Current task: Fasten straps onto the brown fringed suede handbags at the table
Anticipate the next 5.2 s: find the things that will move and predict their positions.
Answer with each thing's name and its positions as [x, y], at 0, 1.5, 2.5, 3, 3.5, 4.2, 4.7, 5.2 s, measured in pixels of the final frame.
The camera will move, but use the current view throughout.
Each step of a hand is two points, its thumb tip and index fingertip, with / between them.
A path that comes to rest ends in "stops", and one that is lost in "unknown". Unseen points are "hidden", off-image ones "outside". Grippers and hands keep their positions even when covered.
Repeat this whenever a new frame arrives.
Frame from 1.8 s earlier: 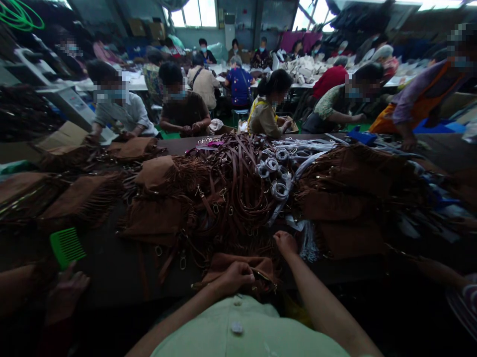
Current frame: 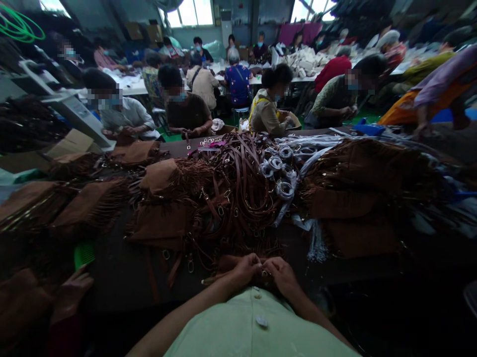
brown fringed suede handbag: [242, 267] [250, 267] [250, 268] [253, 269] [255, 267] stops
coiled grey-white strap with clasps: [285, 188] hidden [227, 238] [229, 245] [228, 248] [228, 248] [233, 250] [233, 251]
right hand: [267, 263]/[264, 269] [267, 277]/[265, 284] [266, 276]/[263, 283] [265, 269]/[262, 274] [262, 271]/[260, 276] [262, 272]/[260, 277] [262, 267]/[261, 274] [262, 270]/[263, 281]

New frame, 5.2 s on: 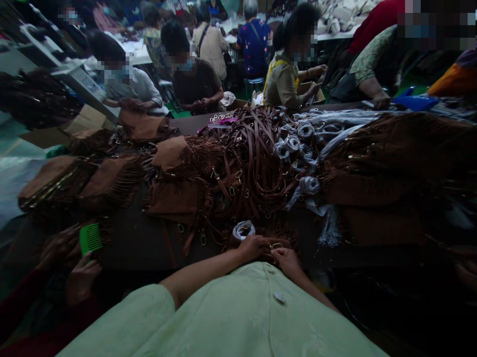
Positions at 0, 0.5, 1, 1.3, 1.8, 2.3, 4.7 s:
brown fringed suede handbag: [267, 247] [269, 246] [273, 251] [274, 250] [266, 251] [267, 251] [257, 251]
coiled grey-white strap with clasps: [244, 231] [243, 235] [242, 234] [242, 235] [242, 234] [242, 235] [274, 236]
left hand: [269, 252]/[271, 248] [269, 250]/[270, 250] [270, 246]/[270, 246] [271, 247]/[270, 246] [271, 247]/[273, 245] [271, 250]/[273, 247] [250, 244]/[252, 242]
right hand: [272, 251]/[272, 260] [271, 255]/[272, 256] [284, 235]/[286, 234] [289, 231]/[290, 230] [274, 247]/[274, 248] [274, 249]/[273, 249] [274, 252]/[272, 238]

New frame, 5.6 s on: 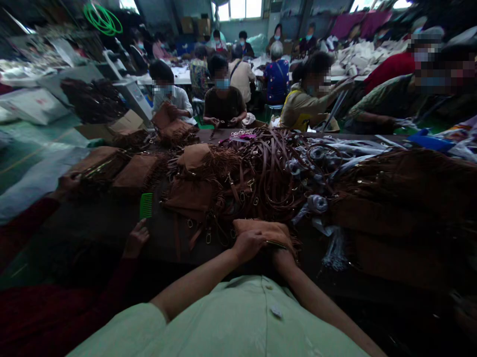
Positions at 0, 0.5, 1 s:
left hand: [267, 243]/[268, 244] [251, 252]/[249, 256] [258, 259]/[255, 260]

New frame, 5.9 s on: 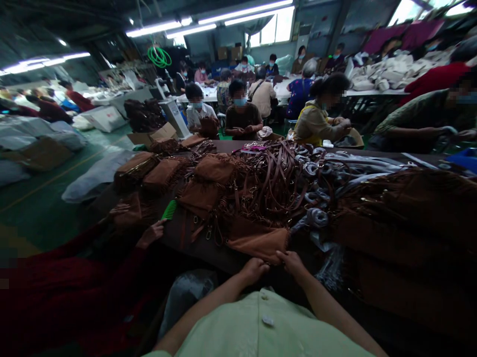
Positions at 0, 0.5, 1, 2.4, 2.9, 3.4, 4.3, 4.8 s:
left hand: [267, 265]/[264, 271] [246, 252]/[245, 240] [256, 239]/[257, 239] unknown
right hand: [276, 251]/[281, 258] [282, 249]/[285, 258] [276, 258]/[282, 239] [282, 255]/[275, 248] [283, 256]/[275, 249] [283, 252]/[276, 239] [329, 281]/[333, 287] [329, 294]/[329, 297]

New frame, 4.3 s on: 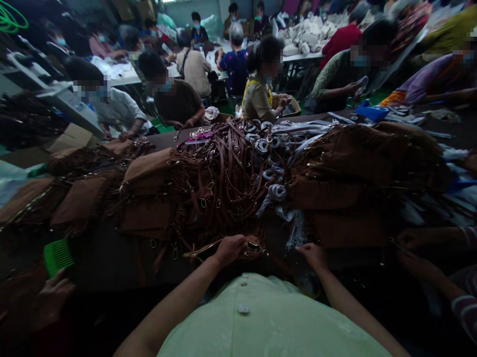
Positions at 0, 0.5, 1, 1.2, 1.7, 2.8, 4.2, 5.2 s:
brown fringed suede handbag: [227, 249] [226, 253] [214, 257] [216, 257] [213, 257] [216, 255] [220, 252] [224, 258]
left hand: [246, 242]/[246, 246] [240, 247]/[241, 251] [239, 259]/[246, 256] [238, 259]/[245, 256] [235, 269]/[241, 267] [238, 267]/[248, 260] unknown
right hand: [298, 247]/[302, 249] [299, 259]/[300, 260] [297, 278]/[296, 281] [301, 277]/[302, 277] [266, 292]/[269, 294] [260, 299]/[262, 304] [254, 251]/[249, 256] [247, 250]/[246, 251]

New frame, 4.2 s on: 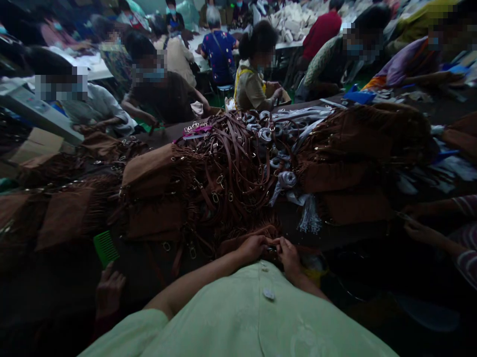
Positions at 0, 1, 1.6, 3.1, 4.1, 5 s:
brown fringed suede handbag: [246, 244] [251, 249] [254, 242] [250, 248] [250, 249] [261, 244]
coiled grey-white strap with clasps: [286, 180] [286, 180] [289, 177] hidden hidden [237, 240]
right hand: [281, 238]/[275, 244] [273, 238]/[270, 240] [275, 243]/[270, 246] [260, 235]/[259, 237] [260, 233]/[260, 239] [273, 214]/[269, 216]

